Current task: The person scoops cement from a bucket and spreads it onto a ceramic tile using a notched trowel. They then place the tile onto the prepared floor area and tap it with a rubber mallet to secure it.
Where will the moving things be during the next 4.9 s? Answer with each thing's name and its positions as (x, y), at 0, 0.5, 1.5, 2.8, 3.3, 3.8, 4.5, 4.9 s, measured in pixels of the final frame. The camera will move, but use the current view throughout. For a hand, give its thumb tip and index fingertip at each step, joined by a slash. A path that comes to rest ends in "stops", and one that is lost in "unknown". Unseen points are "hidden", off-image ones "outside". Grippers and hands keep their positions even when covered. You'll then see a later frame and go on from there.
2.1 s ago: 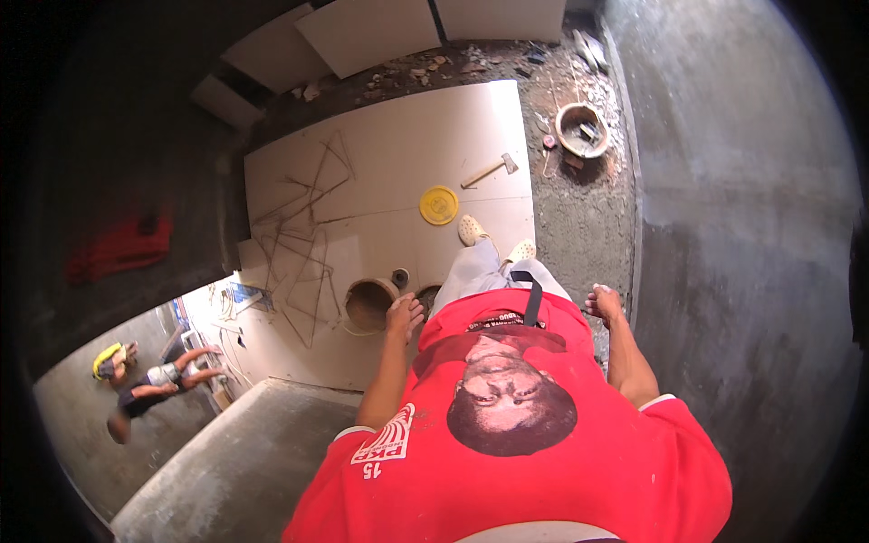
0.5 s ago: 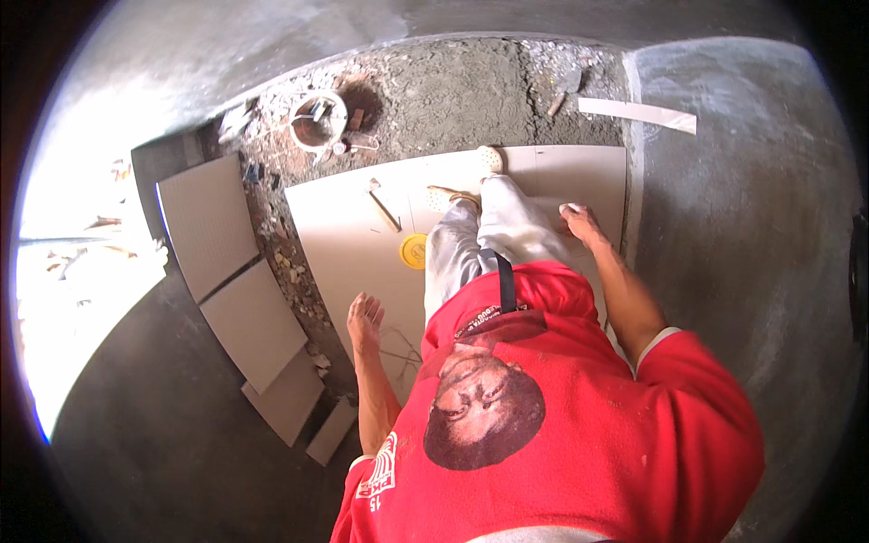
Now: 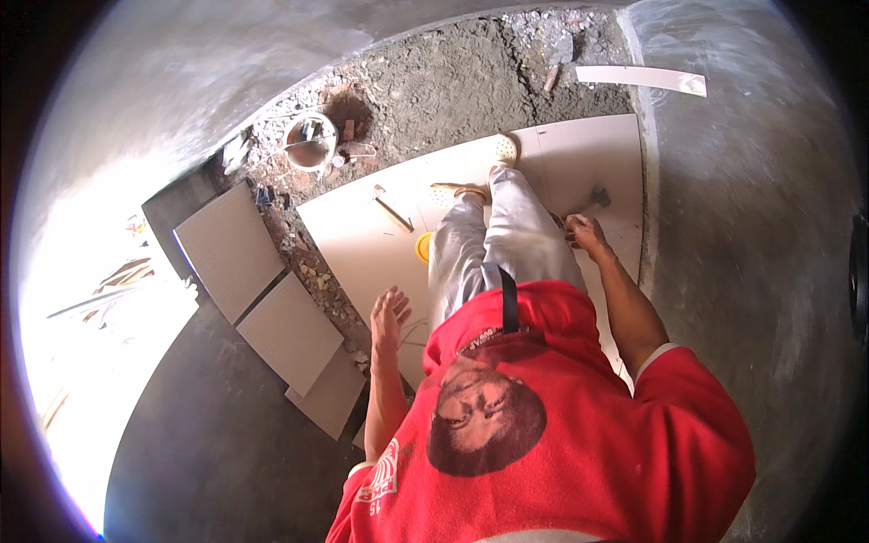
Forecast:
orange cement bucket with wire handle: (311, 141) (311, 141) (311, 141) (305, 179) (326, 265) (299, 264) (282, 266) (288, 264)
pointed trowel with wooden handle: (559, 57) (559, 57) (572, 99) (553, 124) (407, 48) (272, 99) (233, 133) (245, 113)
rectangular notched trowel: (308, 132) (308, 132) (308, 132) (307, 167) (324, 255) (296, 258) (285, 260) (289, 260)
left hand: (388, 294)/(394, 289) (452, 261)/(428, 268) (467, 232)/(445, 250) (300, 204)/(309, 198) (322, 290)/(330, 287) (304, 316)/(307, 305) (284, 285)/(289, 278) (287, 282)/(293, 276)
right hand: (568, 220)/(567, 222) (553, 130)/(558, 132) (579, 122)/(593, 116) (605, 154)/(613, 156) (443, 55)/(457, 46) (277, 95)/(288, 84) (225, 147)/(224, 141) (235, 129)/(234, 123)

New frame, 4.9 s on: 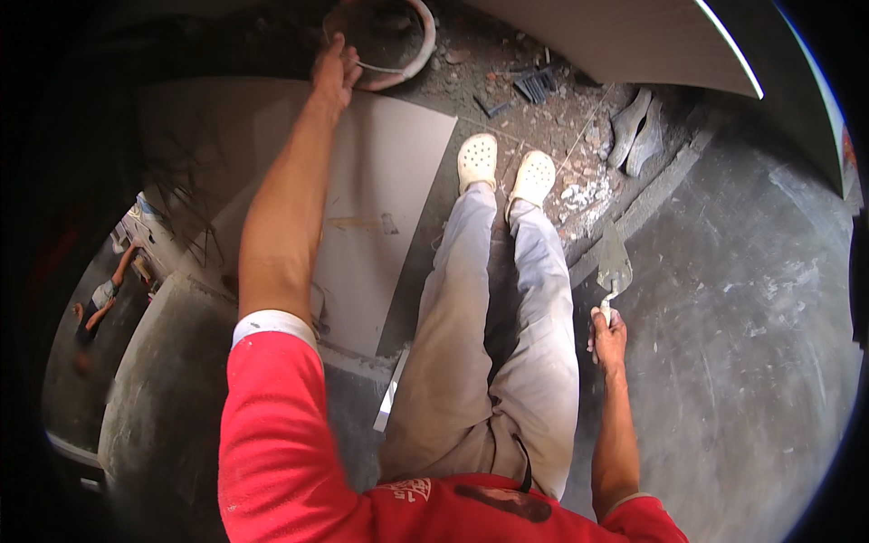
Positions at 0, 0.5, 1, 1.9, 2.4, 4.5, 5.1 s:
pointed trowel with wooden handle: (612, 269) (596, 253) (580, 294) (632, 246) (653, 183) (347, 158) (298, 168)
bunch of black plastic corner pieces: (535, 84) (535, 84) (535, 84) (535, 84) (535, 84) (516, 107) (307, 116)
left hand: (339, 38)/(345, 47) (512, 167)/(510, 161) (523, 172)/(518, 166) (413, 191)/(410, 188) (433, 211)/(436, 211) (299, 162)/(323, 128) (354, 184)/(383, 169)
right hand: (596, 309)/(596, 321) (578, 294)/(578, 307) (560, 327)/(560, 335) (612, 297)/(612, 297) (651, 231)/(658, 244) (530, 96)/(514, 89) (436, 96)/(417, 85)

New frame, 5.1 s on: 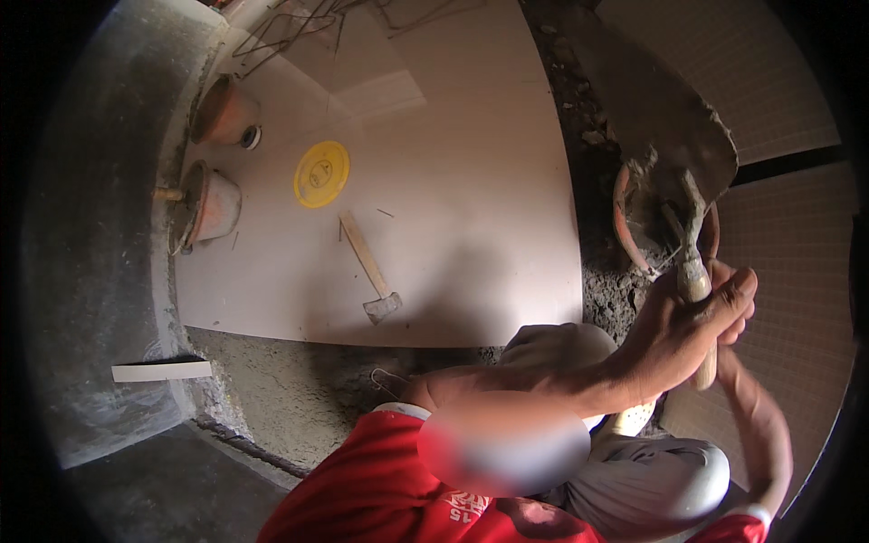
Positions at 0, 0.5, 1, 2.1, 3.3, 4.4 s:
pointed trowel with wooden handle: (679, 156) (613, 273) (608, 282) (553, 116) (709, 132) (689, 135)
bunch of black plastic corner pieces: (495, 191) (381, 57) stops
small brick piece with string: hidden hidden hidden hidden (421, 441) (402, 401)
left hand: (748, 277)/(742, 304) (604, 190)/(646, 215) (630, 189)/(659, 211) (667, 192)/(645, 177) (510, 359)/(501, 346) (415, 403)/(396, 409)
right hand: (677, 288)/(675, 263) (680, 251)/(678, 235) (644, 415)/(657, 403) (714, 235)/(691, 183) (701, 178)/(701, 148) (689, 168)/(684, 140)

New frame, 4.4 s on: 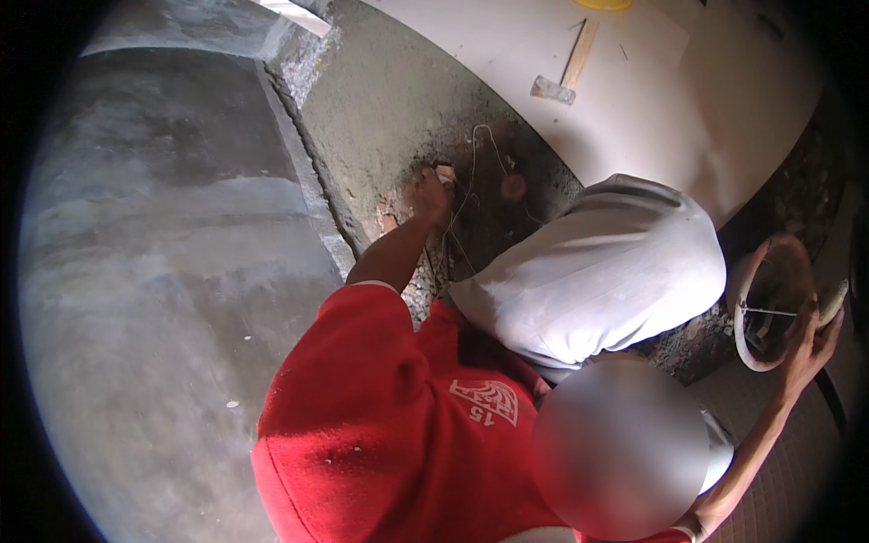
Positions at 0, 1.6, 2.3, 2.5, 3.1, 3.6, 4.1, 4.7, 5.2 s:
pointed trowel with wooden handle: (836, 288) (841, 255) (838, 261) (836, 252) (835, 243) (834, 281) (830, 264) (831, 246) (836, 255)
right hand: (818, 301)/(829, 288) (796, 301)/(813, 283) (792, 306)/(806, 289) (786, 300)/(799, 285) (787, 288)/(797, 276) (796, 307)/(813, 288) (794, 300)/(811, 284) (792, 286)/(802, 272) (794, 287)/(795, 273)

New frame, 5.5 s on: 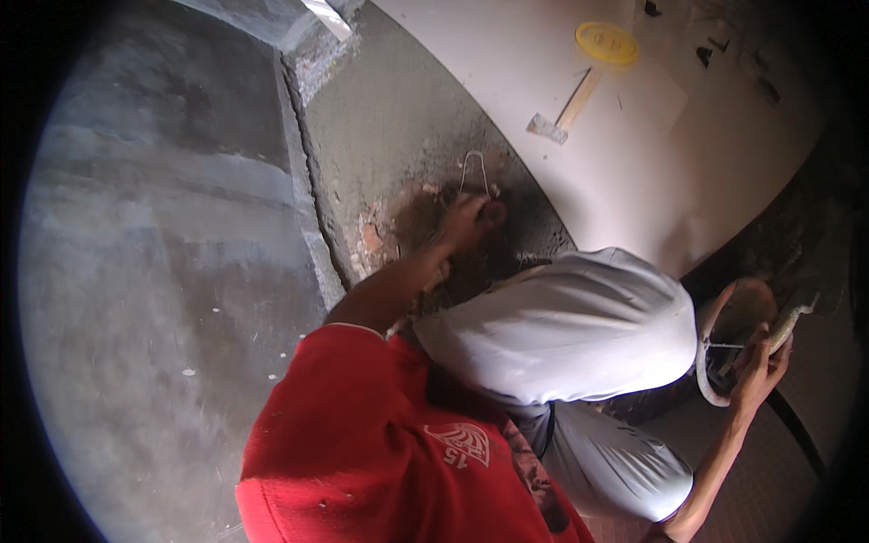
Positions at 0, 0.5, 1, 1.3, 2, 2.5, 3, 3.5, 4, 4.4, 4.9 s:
pointed trowel with wooden handle: (801, 305) (797, 302) (803, 278) (805, 282) hidden (755, 357) (798, 453) (760, 498) outside outside outside
left hand: (483, 228)/(481, 203) (438, 270)/(431, 259) (487, 272)/(486, 259) (561, 322)/(555, 209) (612, 271)/(592, 188) (614, 293)/(576, 254) (446, 378)/(485, 340) (364, 426)/(380, 385) (443, 458)/(427, 405) (396, 497)/(385, 469) (356, 300)/(371, 265)
right hand: (766, 327)/(770, 317) (758, 328)/(765, 312) (753, 325)/(764, 309) (751, 326)/(759, 312) (845, 314)/(841, 311) (744, 360)/(743, 373) (750, 520)/(730, 537) outside outside outside outside

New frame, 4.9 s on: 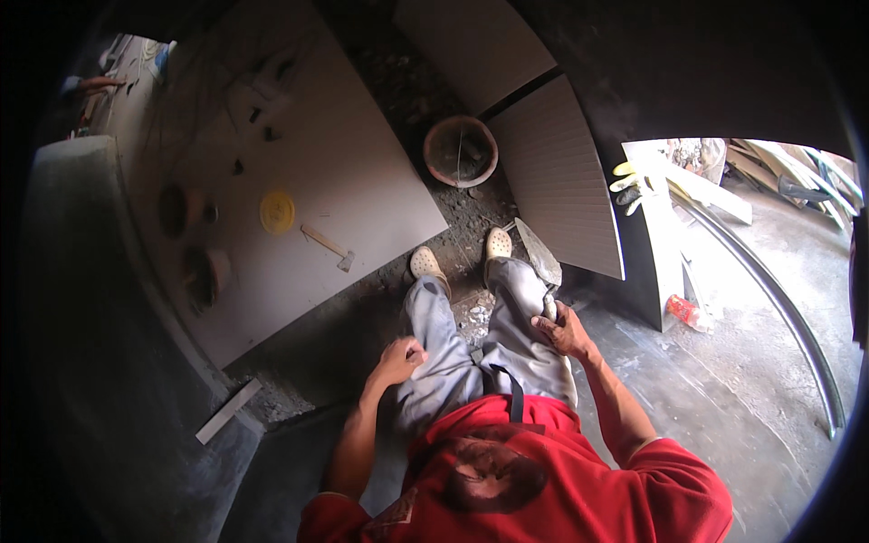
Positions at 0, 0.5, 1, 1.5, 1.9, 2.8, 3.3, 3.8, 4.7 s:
pointed trowel with wooden handle: (540, 262) (532, 171) (543, 159) (549, 161) (529, 156) (501, 133) (468, 129) (461, 148) (477, 141)
rectangular notched trowel: hidden (478, 151) (472, 150) (463, 149) (447, 159) (423, 171) (408, 165) (398, 171) (400, 166)
left hand: (426, 353)/(420, 351) (475, 177)/(478, 170) (464, 143)/(462, 136) (456, 139)/(457, 138) (430, 159)/(444, 156) (408, 184)/(416, 172) (396, 177)/(403, 169) (382, 183)/(390, 173) (390, 176)/(398, 172)
right hand: (535, 321)/(545, 317) (505, 206)/(514, 212) (507, 185)/(513, 189) (513, 191)/(518, 194) (502, 191)/(510, 189) (508, 165)/(516, 158) (483, 131)/(483, 127) (460, 153)/(457, 150) (489, 144)/(489, 142)

